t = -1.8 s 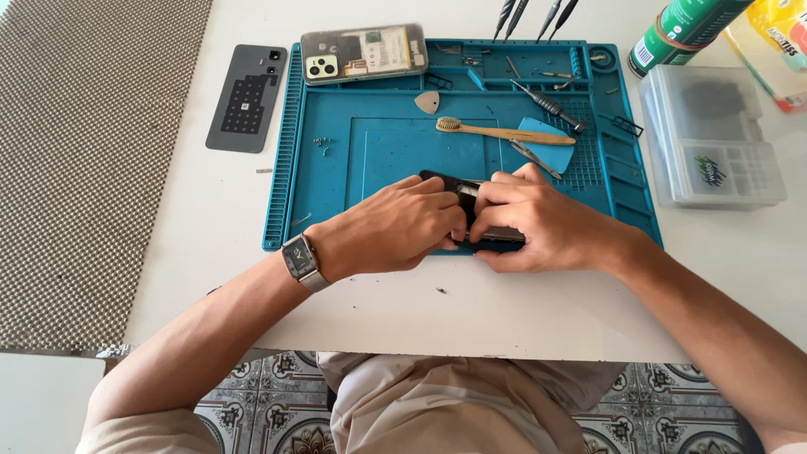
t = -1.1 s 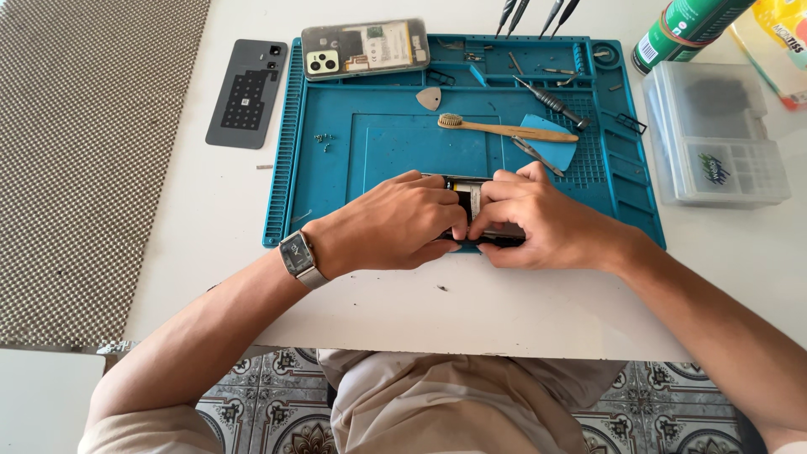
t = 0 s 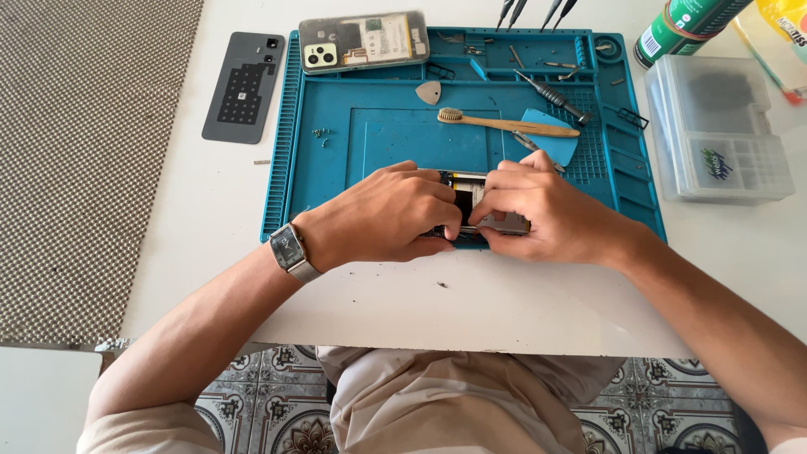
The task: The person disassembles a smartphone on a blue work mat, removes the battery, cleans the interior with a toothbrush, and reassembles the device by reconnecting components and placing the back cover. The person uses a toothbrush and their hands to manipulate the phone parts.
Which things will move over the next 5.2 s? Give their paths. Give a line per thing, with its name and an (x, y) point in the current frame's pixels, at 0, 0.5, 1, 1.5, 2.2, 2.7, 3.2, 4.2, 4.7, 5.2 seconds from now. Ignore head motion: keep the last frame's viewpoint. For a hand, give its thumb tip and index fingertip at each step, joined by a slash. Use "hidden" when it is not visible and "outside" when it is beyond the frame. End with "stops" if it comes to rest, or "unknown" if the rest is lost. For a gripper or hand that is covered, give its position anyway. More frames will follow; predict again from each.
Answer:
left hand: (447, 253)/(444, 240) (443, 256)/(441, 244) (446, 250)/(447, 230) (447, 249)/(450, 232) (449, 244)/(456, 233) (442, 240)/(468, 170) (443, 238)/(471, 175) (443, 242)/(468, 185) (443, 240)/(466, 181) (443, 239)/(459, 181)
right hand: (487, 242)/(480, 235) (485, 245)/(482, 234) (487, 243)/(483, 232) (488, 238)/(484, 229) (490, 240)/(481, 231) (489, 237)/(483, 230) (489, 235)/(485, 228) (484, 240)/(460, 237) (490, 241)/(469, 237) (491, 246)/(473, 239)

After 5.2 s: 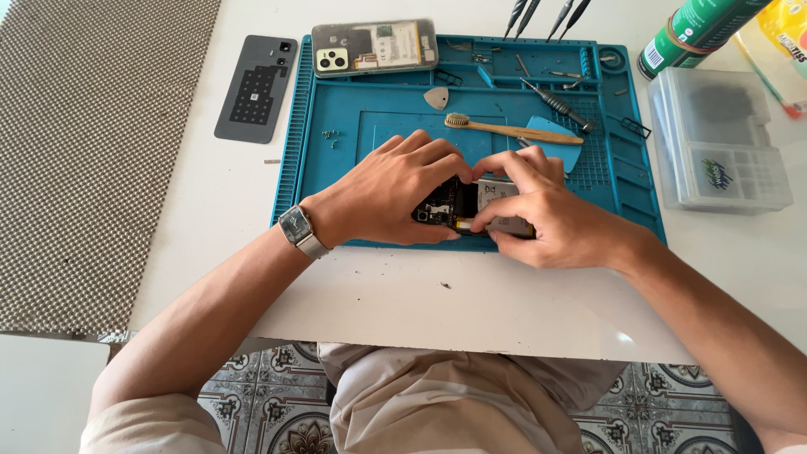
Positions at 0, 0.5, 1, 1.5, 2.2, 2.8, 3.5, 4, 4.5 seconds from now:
right hand: (496, 246)/(478, 239) (481, 254)/(478, 239) (478, 246)/(481, 234) (473, 246)/(477, 232) (486, 249)/(482, 234) stops

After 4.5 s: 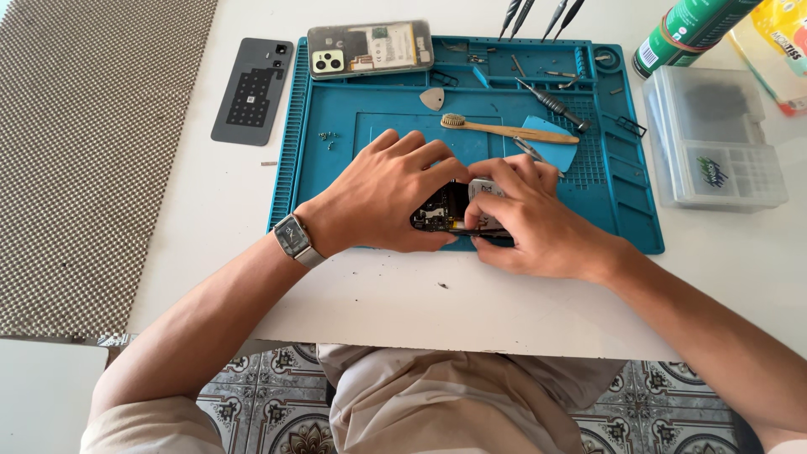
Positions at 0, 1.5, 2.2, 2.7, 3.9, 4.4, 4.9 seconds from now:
black plastic phone midframe: (474, 204) (474, 204) (474, 204) (473, 203) (473, 183) (446, 127) (472, 178)
left hand: (449, 238)/(462, 179) (444, 244)/(461, 182) (448, 247)/(456, 177) (446, 241)/(460, 182) (442, 220)/(442, 197) (418, 175)/(421, 95) (429, 209)/(451, 130)
right hand: (479, 251)/(479, 233) (477, 250)/(479, 233) (477, 248)/(485, 242) (482, 246)/(483, 234) (492, 230)/(488, 154) (489, 218)/(509, 209) (484, 236)/(491, 226)

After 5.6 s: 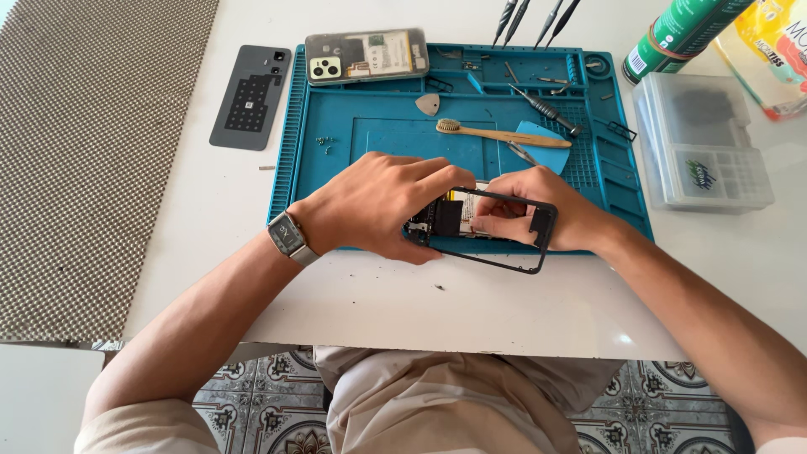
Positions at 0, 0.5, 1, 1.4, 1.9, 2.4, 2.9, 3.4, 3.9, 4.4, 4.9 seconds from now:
black plastic phone midframe: (480, 228) (480, 219) (477, 214) (472, 224) (468, 211) stops
left hand: (438, 258)/(467, 179) (443, 254)/(466, 170) (438, 249)/(458, 168) (431, 257)/(457, 179) (433, 251)/(463, 174) (435, 246)/(460, 176) (436, 248)/(463, 174) (445, 254)/(466, 175) (448, 256)/(469, 179) (449, 256)/(465, 184) (449, 252)/(453, 189)
right hand: (472, 232)/(482, 229) (476, 228)/(481, 225) (492, 214)/(487, 206) (537, 141)/(538, 156) (475, 243)/(483, 229) (476, 241)/(478, 233) (470, 235)/(478, 228) (470, 234)/(476, 226) (469, 236)/(473, 225) (473, 233)/(479, 228) (473, 232)/(482, 223)

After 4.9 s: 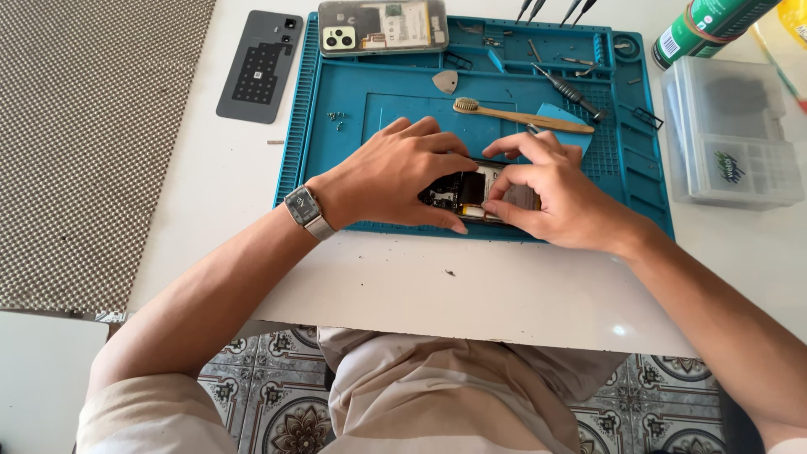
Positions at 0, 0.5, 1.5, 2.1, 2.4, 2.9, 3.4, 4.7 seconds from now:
left hand: (461, 238)/(468, 172) (464, 233)/(464, 168) (447, 222)/(469, 156) (442, 223)/(472, 161) (438, 223)/(473, 163) (445, 220)/(472, 158) (444, 224)/(473, 159) (448, 223)/(461, 215)
right hand: (487, 219)/(497, 210) (499, 239)/(495, 218) (499, 233)/(490, 183) (492, 243)/(486, 180) (488, 246)/(488, 176) (492, 240)/(487, 172) (497, 237)/(487, 177) (495, 235)/(488, 182)

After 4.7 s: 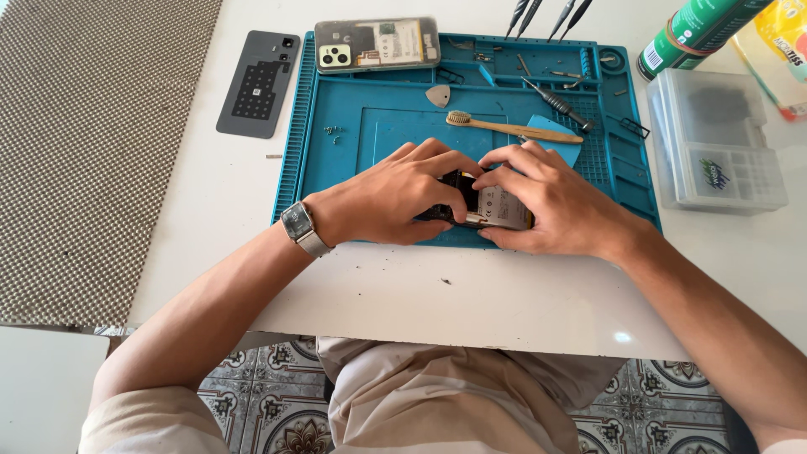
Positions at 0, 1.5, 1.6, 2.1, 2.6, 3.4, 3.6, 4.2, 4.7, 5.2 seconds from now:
black plastic phone midframe: (475, 198) (471, 191) (471, 175) (467, 140) (480, 144) (486, 199) (479, 222) (483, 225) (484, 221) (478, 210)
left hand: (442, 231)/(454, 222) (437, 222)/(463, 160) (435, 212)/(457, 149) (432, 186)/(445, 115) (429, 208)/(454, 102) (435, 216)/(447, 185) (431, 225)/(445, 205) (435, 230)/(443, 208) (439, 229)/(446, 202) (441, 225)/(456, 193)
right hand: (488, 241)/(480, 190) (485, 241)/(476, 189) (484, 232)/(483, 181) (489, 241)/(499, 220) (487, 236)/(486, 225) (484, 233)/(489, 225) (482, 228)/(489, 224) (477, 230)/(483, 225) (510, 184)/(507, 190) (467, 268)/(480, 245)

